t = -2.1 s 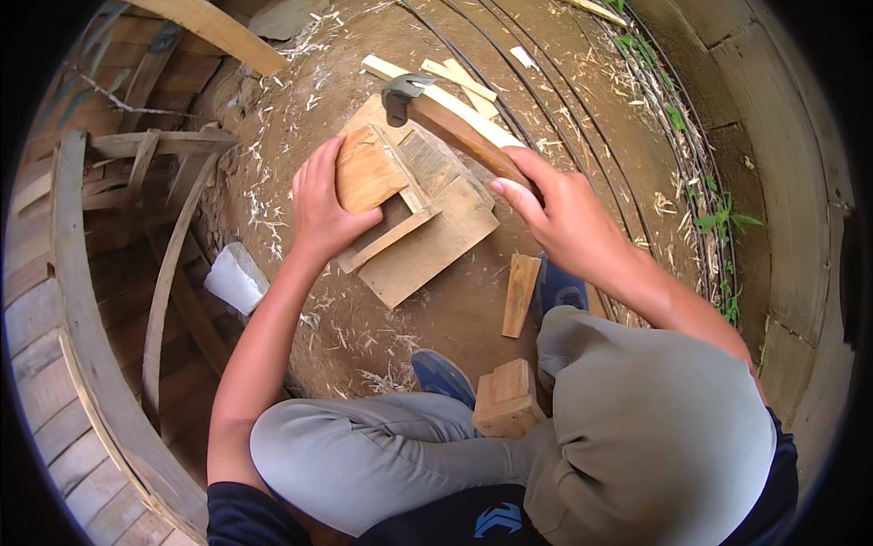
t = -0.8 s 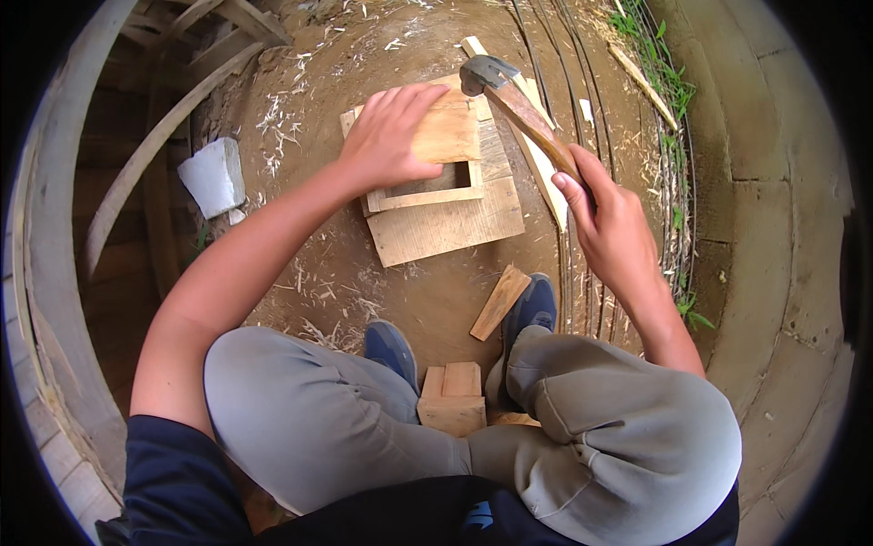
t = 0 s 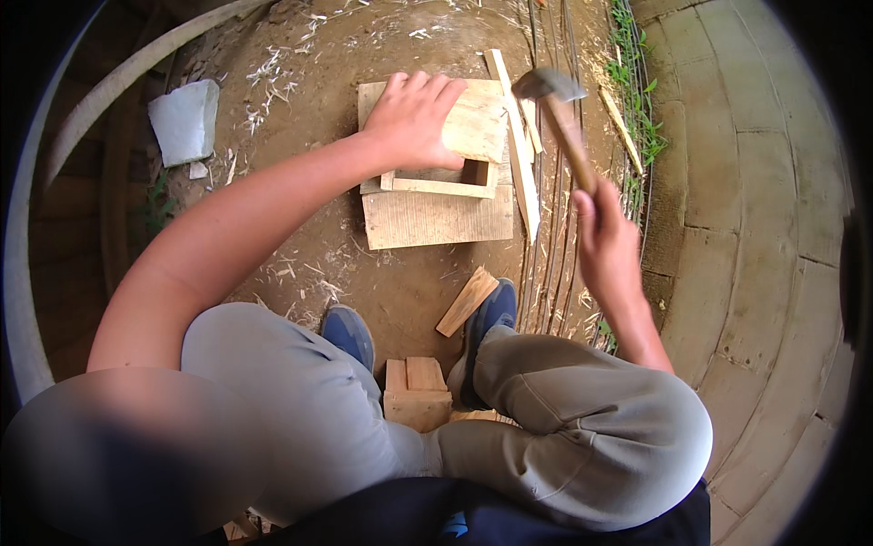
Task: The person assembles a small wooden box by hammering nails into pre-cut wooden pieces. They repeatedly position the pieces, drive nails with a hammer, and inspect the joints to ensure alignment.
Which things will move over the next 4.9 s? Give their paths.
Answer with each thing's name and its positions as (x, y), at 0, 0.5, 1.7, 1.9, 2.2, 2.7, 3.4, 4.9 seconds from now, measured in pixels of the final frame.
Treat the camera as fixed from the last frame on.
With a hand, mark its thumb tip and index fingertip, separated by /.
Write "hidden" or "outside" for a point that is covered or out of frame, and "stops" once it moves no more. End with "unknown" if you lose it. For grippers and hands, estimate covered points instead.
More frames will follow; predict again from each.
claw hammer with wooden handle: (565, 131) (561, 125) (556, 139) (629, 101) (546, 141) (574, 126) (575, 127) (612, 156)
left hand: (449, 153)/(456, 79) (447, 156)/(454, 81) (456, 159)/(458, 82) (436, 153)/(442, 80) (452, 160)/(452, 83) (439, 155)/(438, 80) stops
right hand: (579, 194)/(585, 184) (583, 194)/(591, 174) (578, 203)/(589, 185) (612, 178)/(625, 156) (557, 205)/(573, 204) (572, 198)/(588, 181) (574, 198)/(584, 191) (561, 202)/(572, 199)

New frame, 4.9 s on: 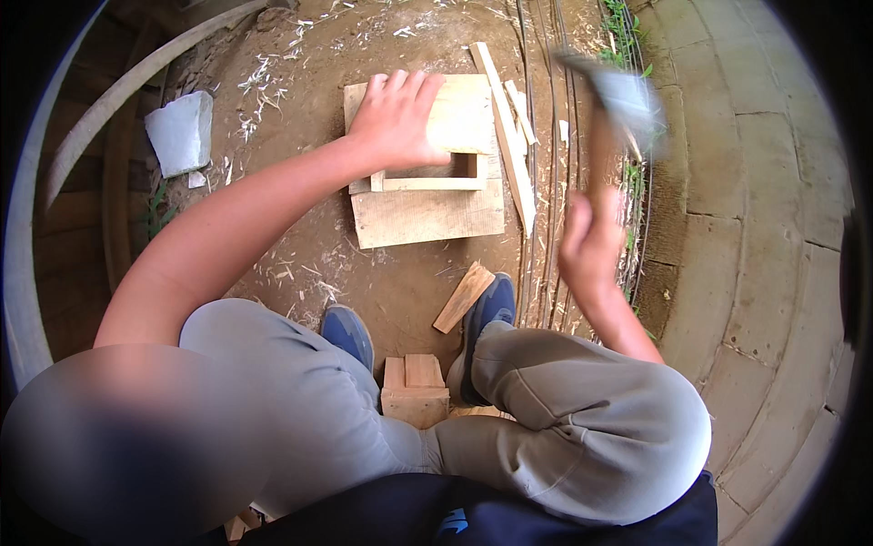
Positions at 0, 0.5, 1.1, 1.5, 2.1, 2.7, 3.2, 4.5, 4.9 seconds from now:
claw hammer with wooden handle: (606, 143) (540, 138) (537, 145) (528, 159) (560, 128) (533, 148) (540, 148) (547, 130) (627, 132)

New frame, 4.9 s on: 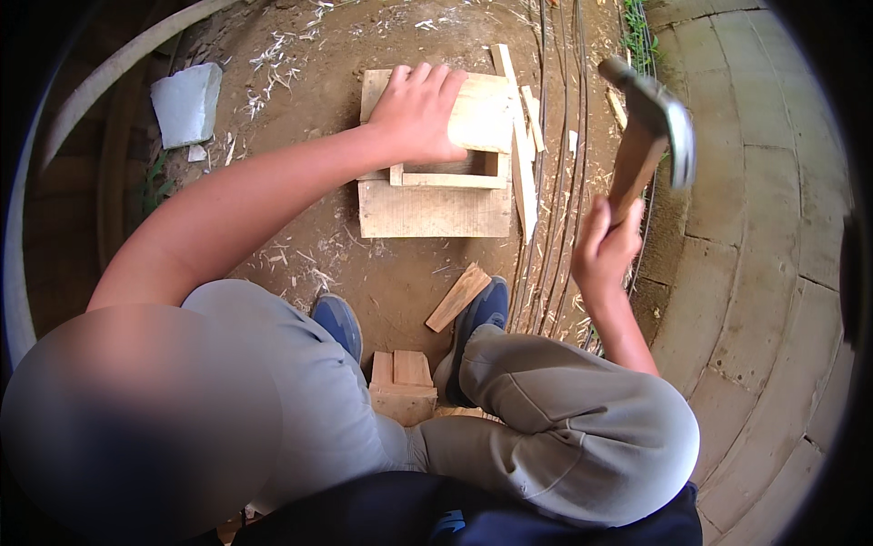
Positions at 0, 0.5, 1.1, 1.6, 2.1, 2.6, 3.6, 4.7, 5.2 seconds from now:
claw hammer with wooden handle: (638, 150) (561, 164) (569, 178) (559, 169) (533, 163) (533, 161) (534, 164) (555, 164) (557, 171)
small wooden box assembly: (450, 130) (452, 131) (399, 130) (420, 132) (428, 133) (419, 129) (431, 128) (474, 120) (524, 103)
left hand: (450, 145)/(454, 73) (446, 145)/(457, 74) (380, 151)/(373, 69) (410, 146)/(404, 69) (426, 145)/(407, 70) (411, 115)/(381, 58) (412, 152)/(384, 73) (528, 71)/(515, 37) (606, 30)/(572, 23)
right hand: (573, 193)/(579, 194) (555, 210)/(560, 212) (554, 216)/(547, 218) (549, 214)/(546, 215) (529, 209)/(526, 212) (527, 209)/(524, 219) (520, 210)/(520, 209) (526, 144)/(530, 161) (549, 149)/(539, 149)

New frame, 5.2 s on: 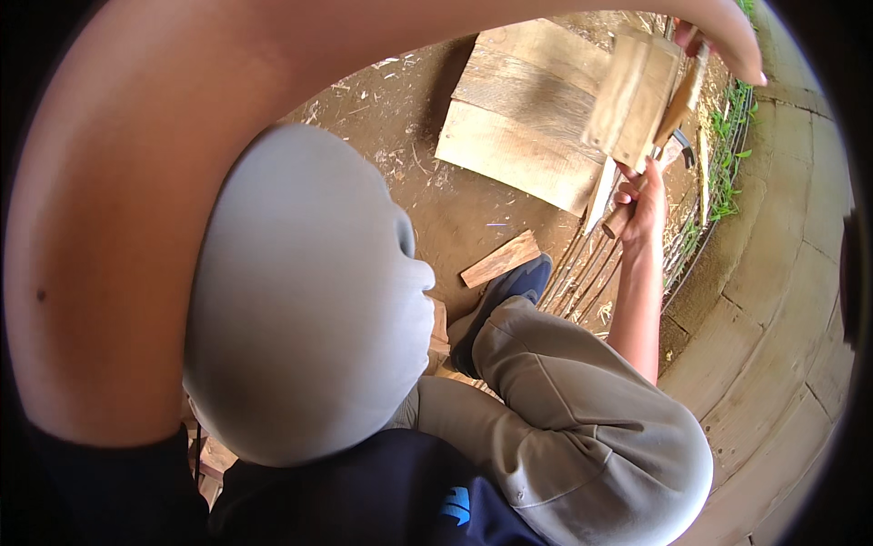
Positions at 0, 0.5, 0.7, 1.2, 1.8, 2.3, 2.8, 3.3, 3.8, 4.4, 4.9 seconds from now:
claw hammer with wooden handle: (647, 177) (656, 173) (649, 165) (653, 161) (635, 160) (634, 157) (636, 158) (637, 160) (635, 166) (690, 104) (673, 82)
small wooden box assembly: (644, 98) (647, 105) (613, 87) (576, 85) (559, 87) (562, 87) (563, 87) (563, 89) (560, 89) (554, 92) (548, 90)
left hand: (747, 73)/(717, 51) (768, 63)/(709, 55) (720, 64)/(665, 25) (527, 80)/(557, 11) (521, 85)/(544, 15) (517, 83)/(541, 14) (527, 91)/(544, 17) (527, 92)/(544, 17) (539, 116)/(550, 23) (548, 107)/(561, 26) (556, 109)/(561, 27)
right hand: (648, 153)/(636, 149) (646, 155)/(634, 156) (637, 148)/(630, 156) (605, 133)/(619, 164) (577, 144)/(599, 167) (577, 143)/(601, 166) (578, 144)/(603, 165) (577, 146)/(603, 169) (606, 166)/(600, 182) (748, 157)/(742, 123) (741, 158)/(726, 104)

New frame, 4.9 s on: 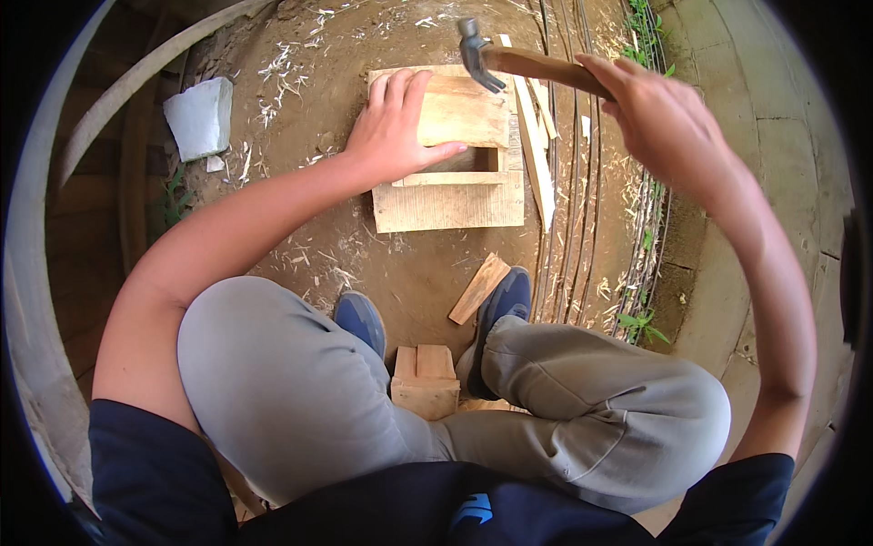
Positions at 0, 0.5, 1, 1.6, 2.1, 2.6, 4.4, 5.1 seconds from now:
claw hammer with wooden handle: (539, 68) (528, 96) (536, 114) (535, 129) (527, 110) (540, 107) (587, 94) (567, 150)
left hand: (463, 144)/(433, 69) (468, 145)/(425, 73) (475, 143)/(430, 72) (478, 156)/(457, 71) (480, 180)/(462, 79) (476, 179)/(463, 80) (475, 185)/(461, 81) (428, 150)/(438, 73)
right hand: (635, 98)/(596, 57) (610, 181)/(579, 107) (572, 142)/(538, 136) (546, 209)/(573, 197) (577, 152)/(583, 165) (571, 136)/(572, 145) (624, 189)/(633, 162) (617, 225)/(606, 203)

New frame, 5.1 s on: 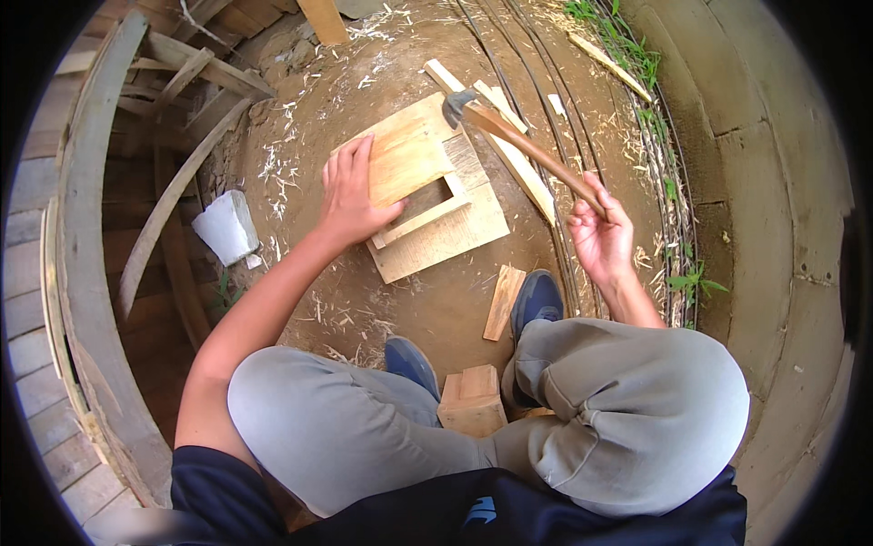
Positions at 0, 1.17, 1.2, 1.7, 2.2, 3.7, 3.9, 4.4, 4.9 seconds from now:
claw hammer with wooden handle: (521, 142) (527, 123) (529, 119) (507, 132) (506, 135) (490, 144) (524, 92) (476, 115) (485, 133)
left hand: (397, 202)/(371, 136) (417, 195)/(383, 134) (419, 198)/(383, 136) (430, 188)/(403, 126) (413, 195)/(379, 131) stops
right hand: (601, 191)/(583, 174) (548, 176)/(549, 164) (548, 178)/(547, 164) (541, 161)/(540, 137) (531, 173)/(545, 169) (520, 172)/(534, 173) (520, 163)/(537, 164) (511, 157)/(532, 154) (519, 167)/(539, 170)

